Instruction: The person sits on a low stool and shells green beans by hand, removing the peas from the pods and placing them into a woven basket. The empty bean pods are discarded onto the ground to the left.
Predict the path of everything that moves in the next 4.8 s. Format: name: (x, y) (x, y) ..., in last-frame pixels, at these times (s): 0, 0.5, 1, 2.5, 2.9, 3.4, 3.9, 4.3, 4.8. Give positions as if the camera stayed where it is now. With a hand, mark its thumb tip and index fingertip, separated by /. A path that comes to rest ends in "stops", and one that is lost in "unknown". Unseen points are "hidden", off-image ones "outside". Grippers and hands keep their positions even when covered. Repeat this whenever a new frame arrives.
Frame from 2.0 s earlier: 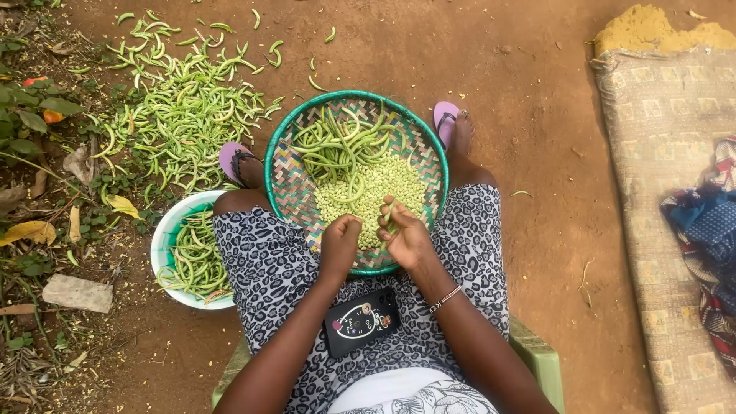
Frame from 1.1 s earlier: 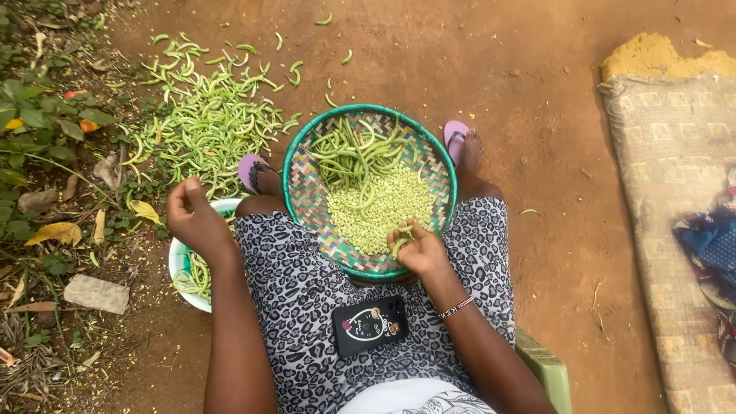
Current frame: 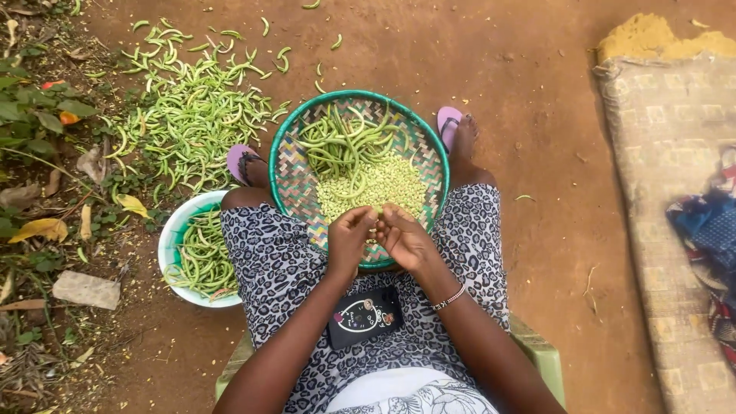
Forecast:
green bean pod: (378, 219) (362, 211) (359, 226) (388, 212) (387, 202) (386, 189) (274, 114) hidden hidden
green bean pod: hidden hidden hidden hidden hidden hidden hidden (350, 178) (389, 204)
left hand: (376, 212)/(375, 207) (355, 205)/(360, 201) (354, 214)/(358, 212) (318, 201)/(314, 199) (312, 203)/(309, 202) (320, 203)/(319, 202) (322, 204)/(321, 201) (328, 200)/(330, 196) (373, 215)/(374, 211)
right hand: (386, 209)/(383, 208) (367, 211)/(362, 210) (368, 215)/(360, 221) (395, 198)/(396, 202) (342, 185)/(338, 173) (390, 177)/(385, 175) (330, 144)/(335, 136) (352, 192)/(356, 188) (389, 198)/(384, 193)

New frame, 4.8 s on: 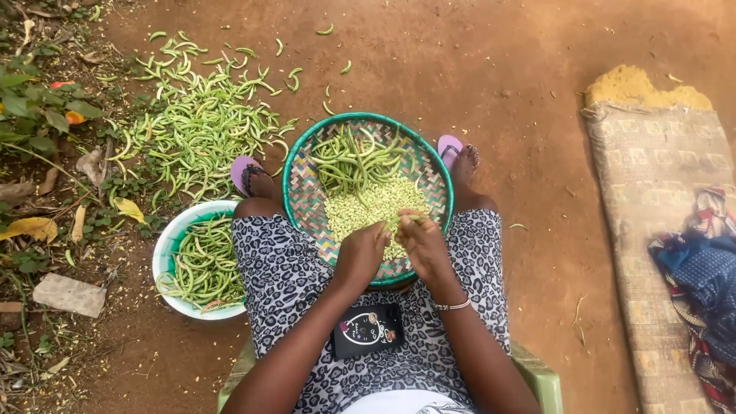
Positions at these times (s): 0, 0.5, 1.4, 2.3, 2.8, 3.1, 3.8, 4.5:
green bean pod: (403, 222) (391, 232) (398, 237) (386, 230) (379, 233) stops
left hand: (387, 232)/(387, 229) (391, 232)/(384, 247) (384, 228)/(387, 228) (383, 226)/(390, 233) (373, 228)/(377, 239) (376, 224)/(375, 237) (376, 226)/(382, 240) (374, 224)/(374, 235)
right hand: (404, 216)/(398, 212) (396, 214)/(387, 224) (403, 212)/(395, 228) (392, 213)/(381, 218) (383, 219)/(374, 220) (384, 218)/(382, 217) (384, 216)/(386, 228) (383, 220)/(375, 216)

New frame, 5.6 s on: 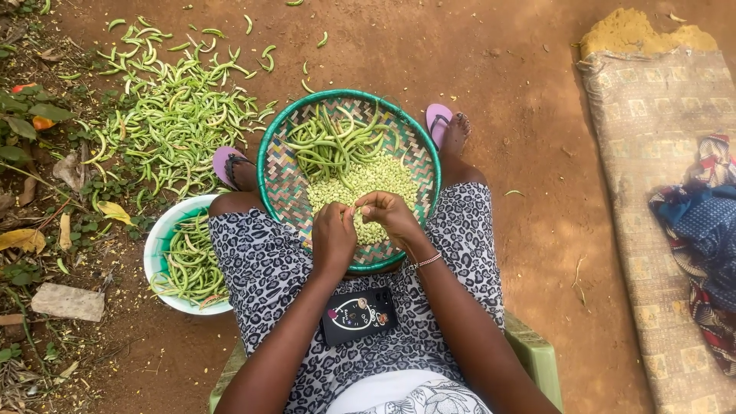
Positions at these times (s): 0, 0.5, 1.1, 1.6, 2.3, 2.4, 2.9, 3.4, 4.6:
green bean pod: (354, 210) (346, 213) (353, 212) (347, 226) (351, 228) (351, 229) (353, 225) (349, 231) (322, 163)
left hand: (349, 210)/(349, 216) (339, 204)/(350, 199) (349, 204)/(354, 197) (346, 204)/(354, 207) (349, 206)/(353, 208) (350, 207)/(352, 206) (348, 212)/(352, 218) (343, 213)/(352, 219) (327, 211)/(328, 206)
right hand: (359, 208)/(356, 200) (369, 206)/(370, 201) (344, 216)/(345, 218) (350, 220)/(347, 227) (356, 204)/(351, 222) (356, 205)/(350, 224) (360, 204)/(348, 225) (354, 213)/(348, 223) (353, 140)/(333, 135)

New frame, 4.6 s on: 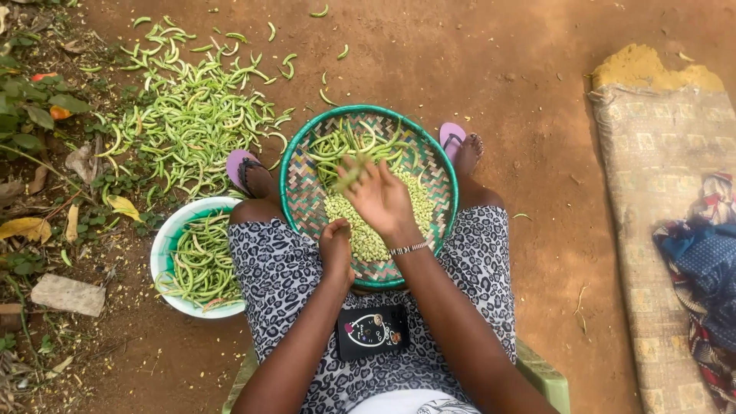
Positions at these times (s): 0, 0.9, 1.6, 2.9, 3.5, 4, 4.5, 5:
green bean pod: hidden (403, 167) (416, 223) (408, 221) (371, 231) (386, 235) (383, 232) (376, 239)
left hand: (347, 225)/(347, 219) (355, 225)/(348, 211) (392, 233)/(395, 239) (389, 228)/(391, 239) (373, 228)/(375, 231) (393, 233)/(385, 237) (381, 229)/(388, 234) (383, 227)/(383, 231)
right hand: (382, 157)/(362, 151) (406, 163)/(409, 160) (407, 218)/(397, 219) (403, 224)/(398, 218) (386, 218)/(377, 221) (395, 214)/(389, 217) (387, 217)/(382, 223) (386, 219)/(382, 221)

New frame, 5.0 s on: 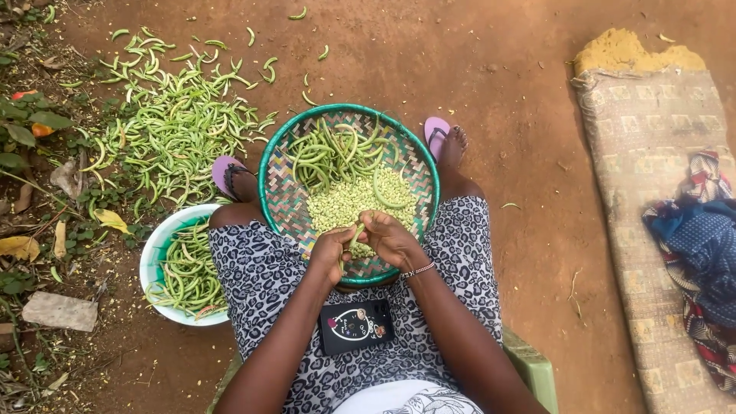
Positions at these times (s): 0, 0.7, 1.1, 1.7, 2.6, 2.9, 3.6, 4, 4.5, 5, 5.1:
green bean pod: (355, 236) (365, 227) (365, 230) (354, 233) (357, 221) (360, 222) (354, 228) (346, 232) (373, 218) (369, 219) (366, 221)
left hand: (360, 223)/(362, 227) (364, 225)/(361, 233) (361, 223)/(361, 225) (354, 225)/(358, 231) (354, 225)/(354, 227) (356, 226)/(358, 229) (356, 218)/(360, 222) (328, 208)/(346, 202) (336, 208)/(349, 199) (356, 214)/(360, 208) (357, 213)/(360, 210)
right hand: (364, 215)/(361, 218) (370, 213)/(366, 209) (369, 212)/(370, 219) (361, 216)/(361, 221) (359, 218)/(356, 209) (363, 217)/(357, 209) (357, 212)/(346, 220) (345, 237)/(342, 224) (378, 206)/(366, 206) (369, 210)/(366, 205) (366, 213)/(362, 209)

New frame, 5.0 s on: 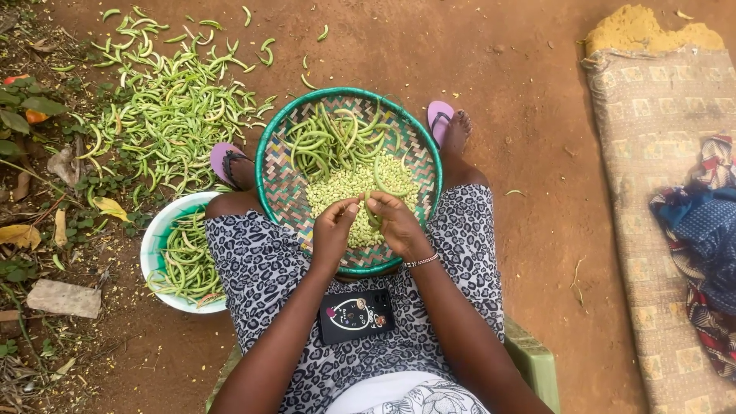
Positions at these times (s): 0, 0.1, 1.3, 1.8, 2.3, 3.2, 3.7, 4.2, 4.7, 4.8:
green bean pod: (369, 209) (366, 211) (344, 232) (350, 234) (349, 229) (373, 219) (358, 226) (356, 227) (392, 229) (387, 245)
left hand: (355, 204)/(359, 198) (356, 204)/(360, 200) (340, 215)/(341, 218) (347, 222)/(355, 229) (342, 217)/(351, 226) (362, 211)/(365, 212) (356, 210)/(364, 222) (357, 210)/(363, 219) (367, 219)/(367, 231) (373, 221)/(369, 234)
right hand: (369, 199)/(366, 194) (366, 202)/(362, 198) (348, 222)/(345, 228) (355, 223)/(350, 230) (348, 214)/(352, 232) (372, 195)/(364, 202) (365, 198)/(358, 207) (366, 200)/(357, 207) (390, 209)/(385, 206) (382, 218)/(375, 218)

